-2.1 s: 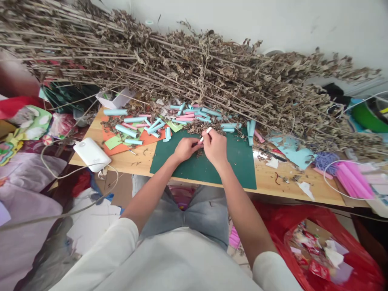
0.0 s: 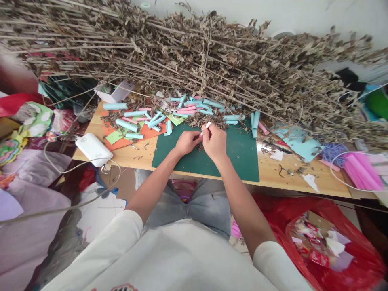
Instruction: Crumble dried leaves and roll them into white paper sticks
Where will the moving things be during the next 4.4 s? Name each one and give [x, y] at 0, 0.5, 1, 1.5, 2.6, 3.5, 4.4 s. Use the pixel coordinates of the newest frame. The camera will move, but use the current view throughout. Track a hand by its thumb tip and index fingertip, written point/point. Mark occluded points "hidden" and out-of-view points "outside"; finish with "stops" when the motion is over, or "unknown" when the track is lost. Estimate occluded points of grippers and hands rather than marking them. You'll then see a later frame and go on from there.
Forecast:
white stick: [206, 129] [206, 130] [205, 127] [206, 128] [219, 146] hidden [213, 153]
right hand: [205, 126]/[202, 131] [204, 127]/[202, 133] [205, 126]/[202, 130] [204, 126]/[202, 130] [222, 153]/[216, 145] [208, 140]/[205, 141] [211, 138]/[208, 137]

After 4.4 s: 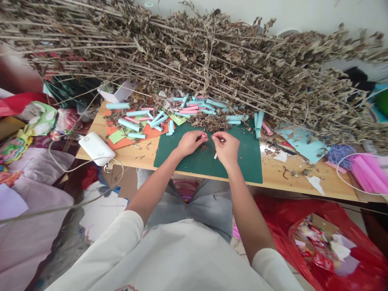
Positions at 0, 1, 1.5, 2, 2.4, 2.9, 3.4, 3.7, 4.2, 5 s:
white stick: [216, 154] [216, 154] [216, 154] [216, 154] [216, 154] [216, 154] [216, 154] [221, 144] [222, 129] [207, 129]
right hand: [214, 137]/[211, 136] [215, 140]/[208, 136] [212, 133]/[209, 133] [208, 137]/[203, 136] [205, 136]/[201, 134] [205, 137]/[203, 138] [211, 130]/[209, 128] [215, 143]/[219, 147] [218, 129]/[217, 130] [204, 129]/[203, 131]

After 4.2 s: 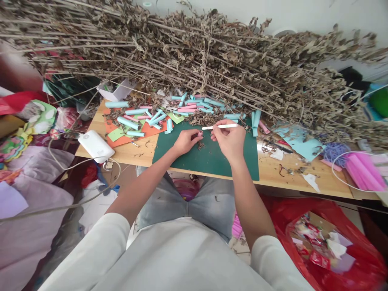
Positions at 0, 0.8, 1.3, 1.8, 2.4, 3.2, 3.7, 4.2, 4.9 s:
white stick: [219, 126] [205, 127] [207, 125] [204, 126] stops
right hand: [216, 127]/[215, 128] [203, 127]/[202, 129] stops

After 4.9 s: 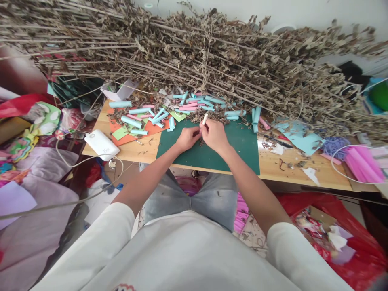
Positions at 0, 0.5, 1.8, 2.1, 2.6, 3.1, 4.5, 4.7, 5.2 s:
white stick: [204, 120] [207, 122] [229, 137] [224, 142] [221, 132] stops
right hand: [204, 124]/[201, 126] [204, 125]/[201, 127] [225, 133]/[228, 142] [225, 138]/[227, 146] [225, 139]/[227, 146] [212, 142]/[211, 140] [212, 135]/[212, 134] [212, 132]/[212, 131] [207, 133]/[209, 126]

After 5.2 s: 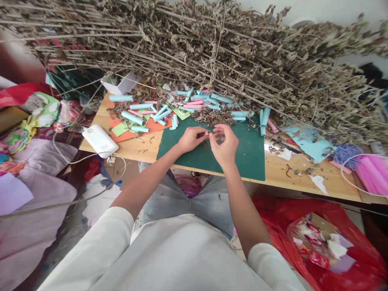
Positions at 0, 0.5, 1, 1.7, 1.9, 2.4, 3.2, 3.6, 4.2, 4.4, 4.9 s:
pink paper tube: [206, 134] [205, 134] [206, 133] [201, 125] [200, 126] [200, 126] [205, 132] stops
left hand: [208, 136]/[209, 136] [209, 136]/[209, 136] [209, 136]/[208, 136] [205, 128]/[205, 124] [205, 128]/[204, 125] [205, 127]/[204, 125] [209, 135]/[207, 136] stops
right hand: [211, 134]/[214, 126] [210, 133]/[208, 128] [212, 136]/[209, 131] [211, 139]/[208, 137] [211, 139]/[210, 139] [208, 135]/[206, 136] [209, 130]/[206, 130] [209, 135]/[206, 133] [211, 135]/[205, 133] [220, 133]/[216, 130] [217, 134]/[214, 134]

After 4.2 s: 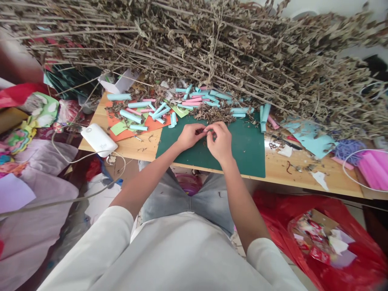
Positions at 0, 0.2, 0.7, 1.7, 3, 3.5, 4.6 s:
right hand: [210, 133]/[204, 131] [219, 130]/[215, 127] [216, 131]/[213, 132] [207, 130]/[206, 124] [209, 126]/[207, 126] [205, 143]/[204, 143] [209, 126]/[208, 126]

